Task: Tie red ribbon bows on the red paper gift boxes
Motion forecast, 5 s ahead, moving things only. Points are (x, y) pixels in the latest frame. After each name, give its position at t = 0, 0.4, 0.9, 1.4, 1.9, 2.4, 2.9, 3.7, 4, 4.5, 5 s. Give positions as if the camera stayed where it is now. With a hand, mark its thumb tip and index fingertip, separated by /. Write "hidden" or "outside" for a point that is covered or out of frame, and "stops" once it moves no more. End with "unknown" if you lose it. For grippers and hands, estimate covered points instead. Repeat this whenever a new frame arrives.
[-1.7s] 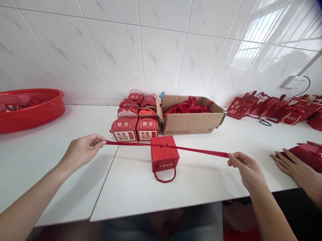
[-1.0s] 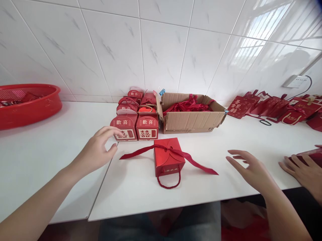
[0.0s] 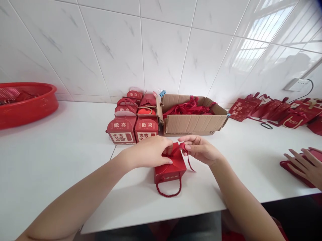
red satin ribbon: (179, 149) (181, 143) (181, 142) (176, 145) (176, 146) (172, 151) stops
left hand: (171, 162)/(165, 158) (169, 161)/(166, 159) (178, 147)/(177, 141) (171, 140)/(172, 141) (170, 140)/(171, 141) (163, 153)/(157, 144) (158, 140)/(162, 146) (171, 145)/(166, 145) (170, 148)/(166, 149) (169, 149)/(173, 145) (169, 152)/(174, 147)
right hand: (186, 148)/(180, 141) (189, 143)/(185, 134) (184, 145)/(185, 139) (179, 149)/(175, 139) (175, 150)/(170, 150) (175, 149)/(172, 150) (174, 152)/(168, 152) (171, 151)/(170, 157) (173, 149)/(177, 147) (171, 153)/(171, 151) (173, 153)/(170, 154)

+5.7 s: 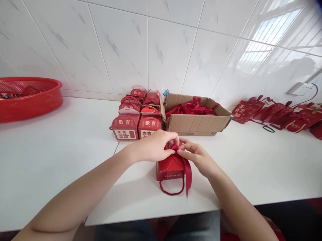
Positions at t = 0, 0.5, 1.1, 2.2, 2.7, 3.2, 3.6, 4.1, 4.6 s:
red satin ribbon: (176, 149) (176, 151) (179, 155) (173, 151) stops
left hand: (176, 151)/(177, 149) (170, 156)/(165, 155) (170, 152)/(171, 155) (169, 148)/(172, 153) (171, 148)/(173, 151) (169, 150)/(173, 151) (171, 149)/(170, 152) (167, 149)/(166, 151) (165, 151)/(173, 152)
right hand: (177, 149)/(176, 156) (176, 152)/(175, 157) (179, 150)/(173, 152) (178, 154)/(177, 141) (177, 150)/(173, 145) (179, 151)/(177, 149) (179, 151)/(175, 145) (184, 152)/(181, 145) (180, 151)/(177, 151)

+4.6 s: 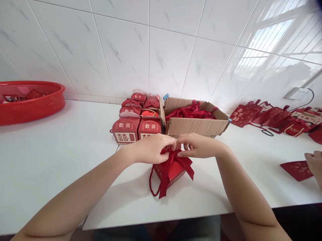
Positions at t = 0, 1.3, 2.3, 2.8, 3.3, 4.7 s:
left hand: (165, 154)/(172, 155) (165, 152)/(168, 155) (167, 153)/(171, 153) (172, 158)/(166, 157) (175, 155)/(162, 153) (175, 150)/(161, 150)
right hand: (179, 154)/(176, 155) (186, 154)/(170, 162) (189, 157)/(182, 158) (184, 154)/(182, 154) (184, 154)/(179, 155) (184, 161)/(171, 167)

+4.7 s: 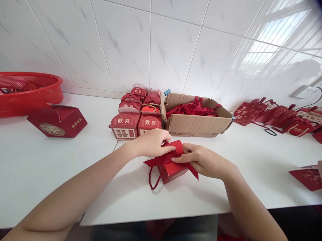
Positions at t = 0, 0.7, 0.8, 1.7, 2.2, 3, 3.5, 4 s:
red satin ribbon: (170, 156) (177, 153) (178, 153) (176, 152) (172, 151) (174, 155) (181, 153) (184, 154)
left hand: (176, 148)/(161, 147) (181, 149)/(161, 146) (181, 149)/(162, 146) (181, 150)/(163, 144) (182, 135)/(162, 140) (178, 148)/(163, 146) (182, 147)/(178, 147) (182, 155)/(177, 156)
right hand: (185, 160)/(171, 164) (185, 149)/(184, 149) (186, 148)/(187, 146) (184, 142)/(190, 144) (178, 149)/(179, 152) (179, 155)/(178, 160) (188, 144)/(185, 138) (188, 141)/(190, 142)

